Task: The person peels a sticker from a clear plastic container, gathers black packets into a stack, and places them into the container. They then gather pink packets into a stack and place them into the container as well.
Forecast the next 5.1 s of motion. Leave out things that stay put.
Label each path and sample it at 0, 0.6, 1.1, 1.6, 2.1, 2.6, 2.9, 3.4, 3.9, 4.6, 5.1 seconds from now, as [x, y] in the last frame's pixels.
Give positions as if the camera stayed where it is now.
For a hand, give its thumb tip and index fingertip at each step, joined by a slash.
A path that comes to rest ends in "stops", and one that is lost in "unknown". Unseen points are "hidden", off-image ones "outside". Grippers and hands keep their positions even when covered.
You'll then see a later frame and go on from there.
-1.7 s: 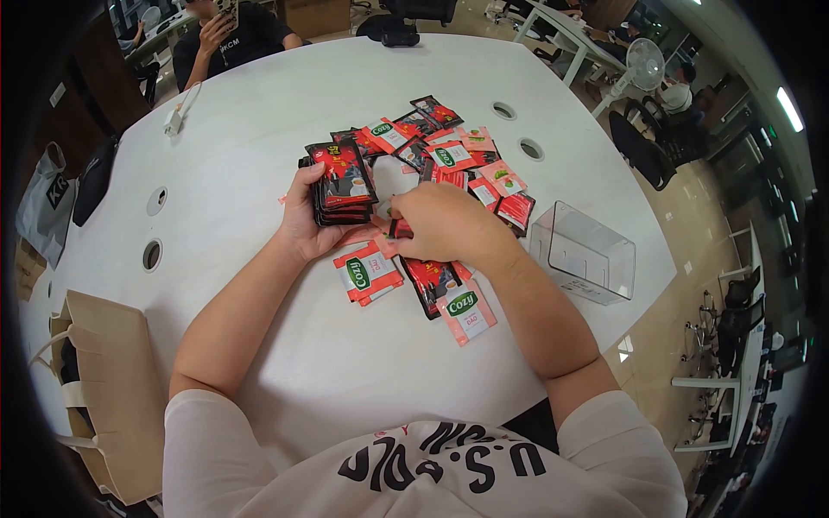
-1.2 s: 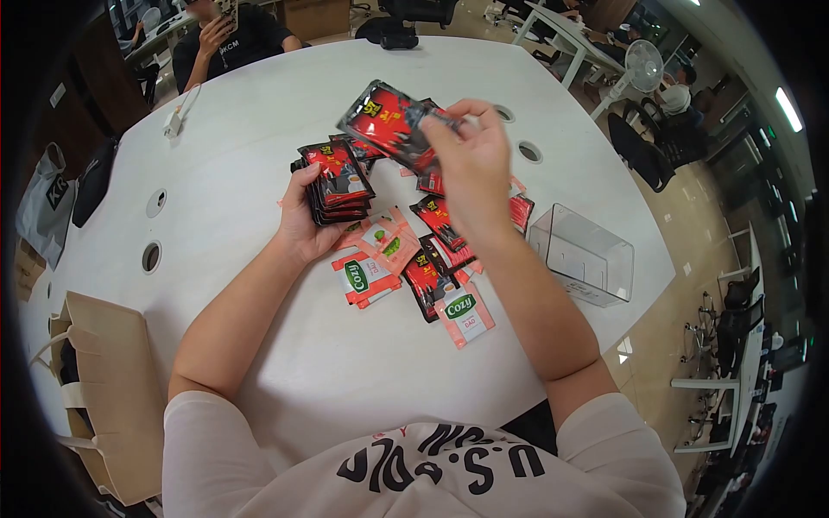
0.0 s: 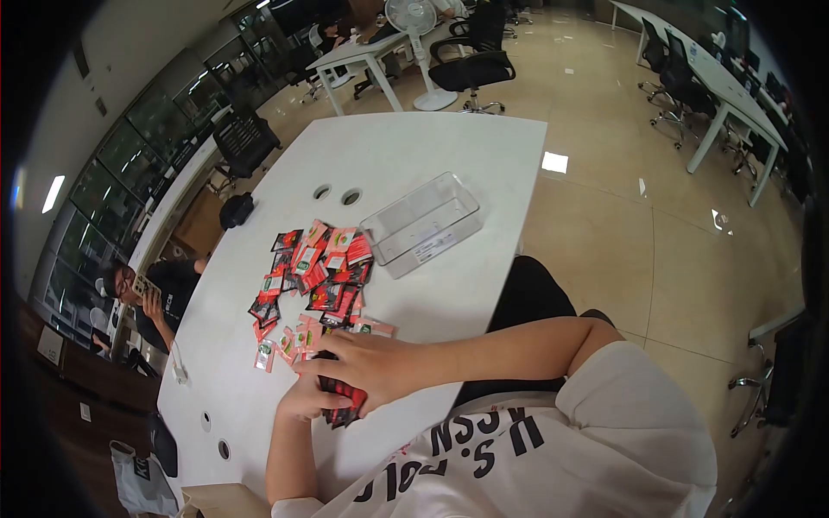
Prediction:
stack of black and red packets: [341, 399] [412, 195] [433, 204] [439, 195] [435, 197] [435, 195] [434, 193] [438, 191] stops
clear plastic container: [422, 225] [422, 225] [422, 225] [412, 221] [417, 218] [417, 222] [418, 222] [419, 219] [418, 219] [403, 236] [416, 212]
left hand: [349, 406]/[354, 356] [420, 189]/[424, 177] [446, 207]/[430, 187] [462, 238]/[419, 218] [457, 241]/[424, 210] [464, 234]/[440, 233] [466, 230]/[438, 227] [464, 233]/[422, 203] [464, 232]/[417, 196] [459, 235]/[430, 216] [455, 235]/[428, 218]
right hand: [364, 411]/[298, 367] [433, 217]/[397, 170] [452, 214]/[408, 191] [462, 208]/[416, 161] [452, 217]/[420, 170] [452, 215]/[422, 166] [452, 214]/[426, 168] [451, 211]/[434, 167] [453, 210]/[430, 162] [377, 246]/[345, 225] [328, 311]/[315, 306]

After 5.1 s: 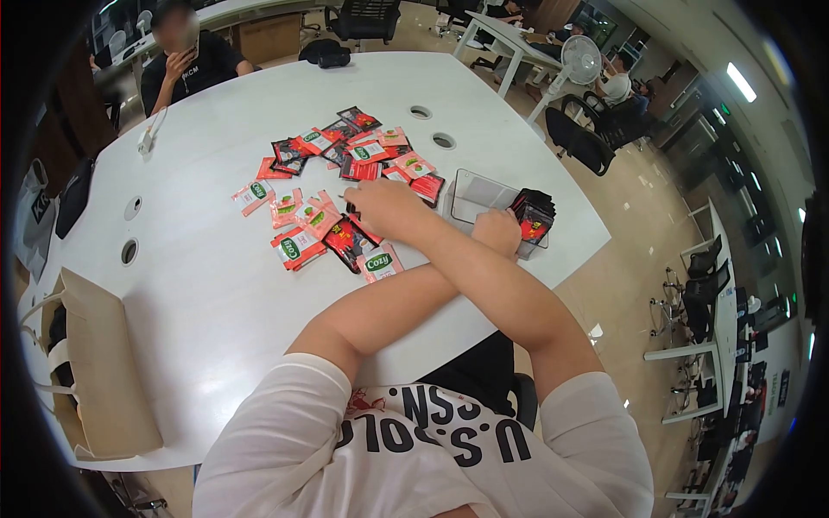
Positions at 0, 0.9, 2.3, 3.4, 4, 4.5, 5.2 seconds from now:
black and red packet: [356, 211] [351, 231] [548, 184] [532, 219] hidden hidden hidden
left hand: [508, 253]/[502, 221] [510, 255]/[503, 216] [513, 256]/[503, 224] [521, 233]/[511, 226] [518, 230]/[509, 221] [519, 232]/[510, 224] [530, 242]/[522, 224]
right hand: [365, 214]/[356, 199] [362, 216]/[353, 201] [551, 176]/[562, 165] [537, 241]/[554, 201] [532, 228]/[527, 186] [529, 213]/[522, 184] [531, 229]/[530, 185]

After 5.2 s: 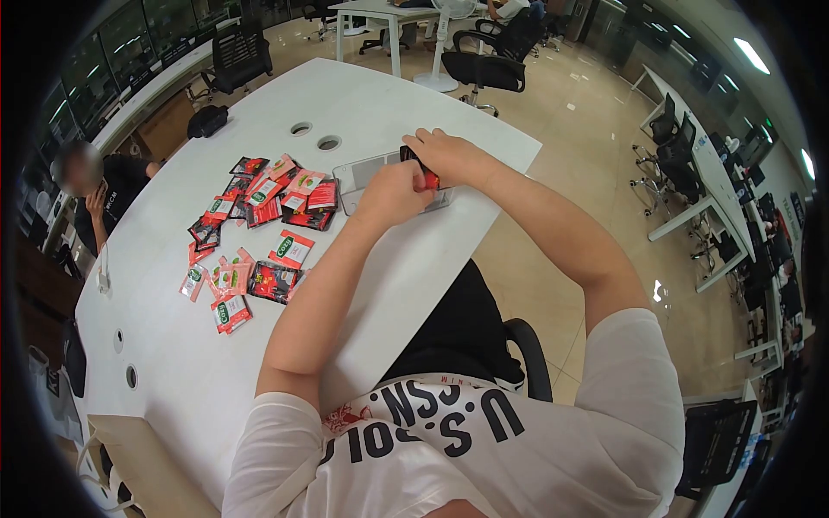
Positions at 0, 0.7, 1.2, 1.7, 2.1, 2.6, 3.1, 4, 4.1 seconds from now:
black and red packet: hidden hidden hidden [434, 162] [431, 127] [437, 174] hidden hidden hidden
left hand: [428, 196]/[415, 183] [430, 206]/[423, 193] [439, 193]/[420, 173] [431, 199]/[430, 183] [432, 198]/[431, 183] [433, 198]/[428, 180] [421, 194]/[410, 192] [436, 199]/[429, 189] [435, 206]/[432, 191]
right hand: [434, 181]/[409, 142] [442, 164]/[440, 160] [445, 168]/[448, 163] [442, 152]/[440, 145] [449, 120]/[449, 116] [443, 170]/[438, 163] [433, 170]/[424, 166] [442, 173]/[432, 164] [442, 173]/[431, 165]

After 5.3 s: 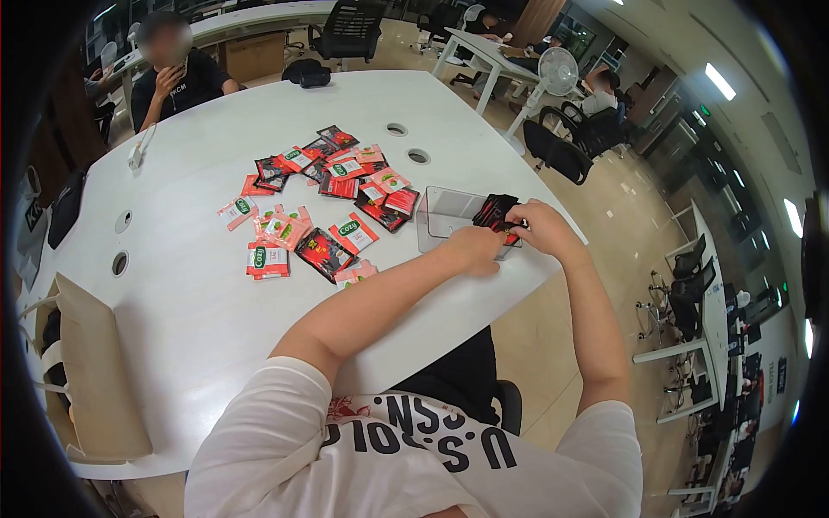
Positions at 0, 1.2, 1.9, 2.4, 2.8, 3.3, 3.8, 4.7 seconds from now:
clear plastic container: [460, 219] [471, 226] [452, 221] [483, 204] [482, 195] [454, 181] stops
small stack of black and red packets: [324, 254] [324, 254] [326, 254] [321, 229] [305, 173] [347, 226] [334, 219] [323, 216]
black and red packet: hidden hidden hidden hidden [402, 201] [402, 201] [392, 199] [366, 161]
left hand: [493, 268]/[493, 244] [397, 208]/[375, 179] [315, 265]/[315, 226] [312, 234]/[314, 214] [301, 167]/[301, 160] [337, 212]/[339, 198] [322, 201]/[323, 192] [314, 195]/[318, 192]
right hand: [517, 233]/[513, 221] [495, 266]/[475, 221] [439, 246]/[448, 217] [438, 229]/[437, 228] [435, 225]/[435, 223] [422, 227]/[421, 211] [384, 224]/[384, 208] [391, 150]/[393, 154]

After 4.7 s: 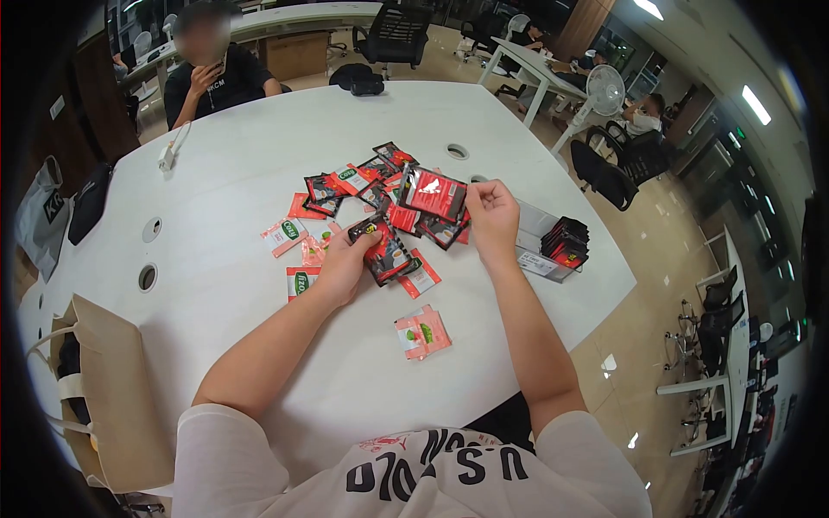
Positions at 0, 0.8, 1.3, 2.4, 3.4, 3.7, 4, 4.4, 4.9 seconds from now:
small stack of black and red packets: [382, 250] [366, 246] [366, 246] [375, 261] [374, 258] [368, 253] [358, 250] [375, 275] [368, 273]
black and red packet: [433, 193] [412, 268] [408, 281] [374, 261] hidden hidden hidden hidden hidden
black and red packet: [404, 218] [404, 218] [404, 218] [393, 210] [389, 206] [377, 176] [355, 249] [369, 290] [363, 285]
black and red packet: [323, 193] [323, 193] [323, 193] [323, 193] [323, 193] [323, 193] [323, 193] [324, 192] [341, 178]
left hand: [376, 231]/[380, 226] [358, 225]/[378, 222] [365, 228]/[382, 219] [371, 230]/[410, 246] [378, 233]/[408, 244] [364, 216]/[404, 238] [352, 215]/[385, 233] [375, 270]/[410, 258] [371, 262]/[408, 253]
right hand: [468, 189]/[469, 193] [429, 218]/[423, 207] [416, 287]/[426, 260] [407, 225]/[408, 214] [389, 213]/[394, 208] [403, 185]/[398, 183] [387, 244]/[383, 243] [335, 211]/[333, 180] [350, 187]/[351, 179]

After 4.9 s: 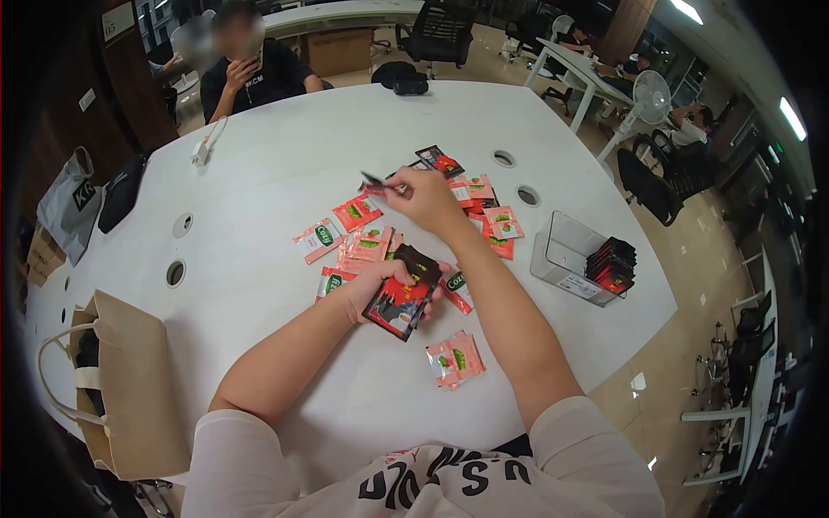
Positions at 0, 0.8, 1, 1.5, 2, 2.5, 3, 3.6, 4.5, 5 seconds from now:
small stack of black and red packets: [403, 291] [402, 262] [404, 263] [405, 265] [405, 264] [405, 261] [395, 262] [399, 260] [406, 268] [400, 267]
black and red packet: [380, 184] [404, 247] [406, 247] [407, 249] [406, 250] [407, 248] hidden hidden hidden hidden
black and red packet: [419, 175] [419, 175] [419, 175] [405, 178] [404, 212] [445, 167] [394, 241] [404, 240] hidden hidden
black and red packet: hidden hidden [489, 205] [489, 205] [489, 205] [489, 205] [489, 205] [463, 200] [435, 260] [415, 249]
left hand: [407, 280]/[447, 270] [400, 249]/[422, 244] [404, 252]/[426, 246] [406, 252]/[432, 252] [405, 252]/[427, 247] [399, 233]/[426, 240] [367, 215]/[410, 225] [387, 241]/[417, 234] [400, 235]/[414, 234] [379, 219]/[420, 233]
right hand: [388, 196]/[390, 186] [427, 202]/[428, 179] [424, 227]/[410, 198] [420, 202]/[417, 178] [424, 230]/[410, 214] [440, 150]/[437, 132] [383, 231]/[395, 225] [461, 208]/[467, 200] [404, 225]/[410, 241] [422, 183]/[418, 191]

